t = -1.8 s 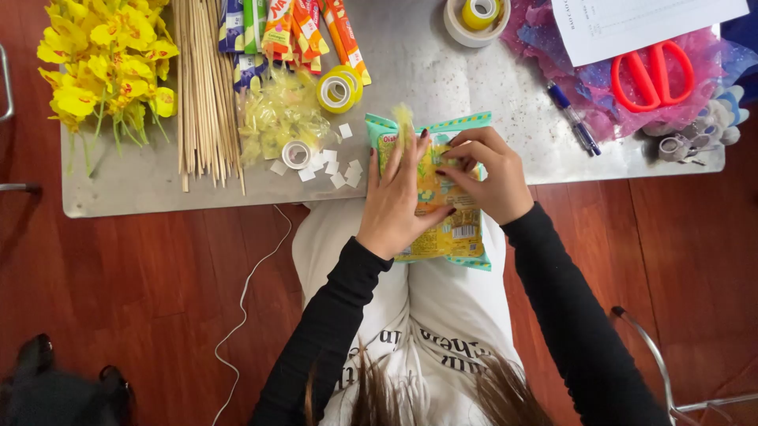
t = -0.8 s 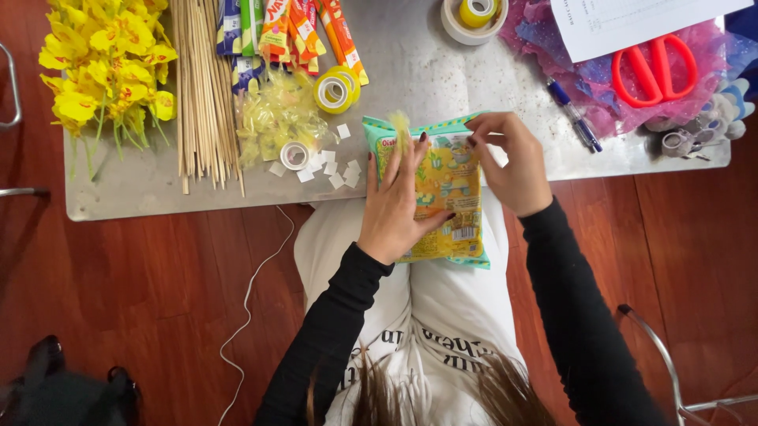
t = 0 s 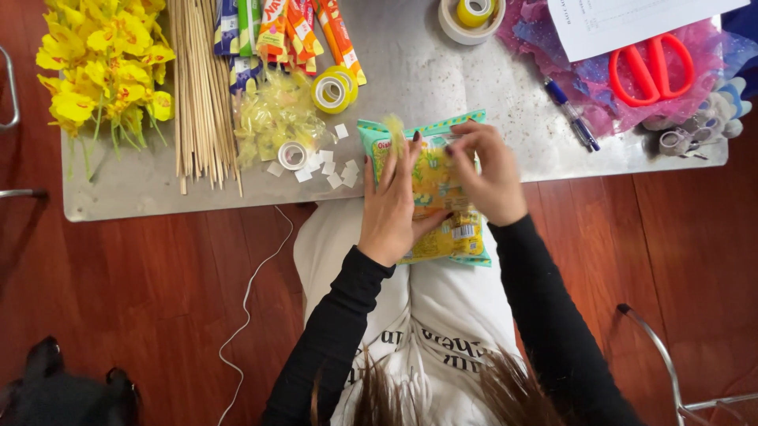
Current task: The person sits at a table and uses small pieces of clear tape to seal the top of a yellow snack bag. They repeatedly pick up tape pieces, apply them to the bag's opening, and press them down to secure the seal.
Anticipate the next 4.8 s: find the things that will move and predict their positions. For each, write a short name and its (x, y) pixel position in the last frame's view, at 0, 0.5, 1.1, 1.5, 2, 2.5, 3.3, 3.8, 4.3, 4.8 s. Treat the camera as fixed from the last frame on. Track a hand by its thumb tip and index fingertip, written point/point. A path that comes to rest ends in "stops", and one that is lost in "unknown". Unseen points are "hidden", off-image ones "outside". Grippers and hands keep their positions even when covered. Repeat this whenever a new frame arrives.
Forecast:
yellow and teal snack bag: (428, 188) (426, 189) (426, 188) (426, 191) (426, 191) (426, 191) (426, 191) (425, 177) (422, 159) (423, 158)
crumpled wad of yellowish clear tape: (394, 131) (392, 133) (402, 124) (419, 147) (453, 186) (455, 223) (409, 171) (408, 119) (395, 111) (390, 110)
left hand: (449, 214)/(407, 139) (449, 213)/(404, 141) (451, 218)/(409, 140) (433, 211)/(424, 155) (388, 225)/(445, 198) (396, 244)/(447, 226) (424, 233)/(420, 181) (459, 204)/(424, 130) (456, 189)/(416, 112) (452, 189)/(415, 113)
right hand: (451, 150)/(457, 153) (454, 149)/(461, 154) (467, 161)/(471, 163) (479, 173)/(484, 174) (448, 192)/(467, 174) (460, 208)/(442, 201) (467, 203)/(467, 187) (458, 176)/(451, 162) (441, 163)/(443, 162) (441, 164)/(443, 163)

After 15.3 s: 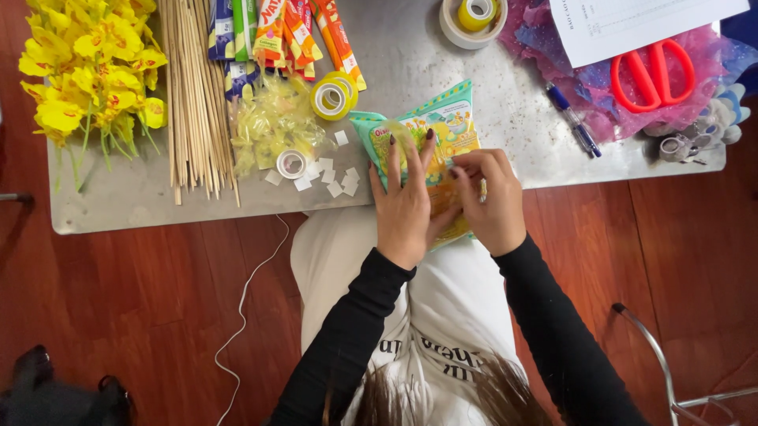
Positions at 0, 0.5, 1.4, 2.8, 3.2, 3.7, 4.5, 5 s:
right hand: (458, 169)/(457, 162) (437, 172)/(448, 173) (445, 173)/(447, 171) (457, 173)/(463, 175) (442, 178)/(460, 170) (457, 172)/(465, 173) (453, 177)/(458, 179) (462, 176)/(462, 172)

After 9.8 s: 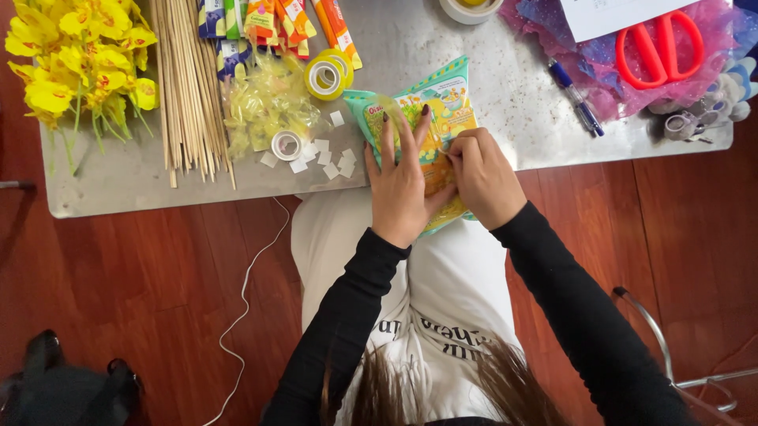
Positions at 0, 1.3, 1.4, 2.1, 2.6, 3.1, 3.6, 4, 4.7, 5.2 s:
right hand: (450, 151)/(455, 152) (449, 156)/(455, 150) (449, 154)/(456, 150) (449, 151)/(450, 145) (439, 159)/(443, 136) (446, 143)/(450, 135) (448, 145)/(454, 139) (451, 151)/(461, 146) (446, 159)/(455, 156) (439, 151)/(451, 152)

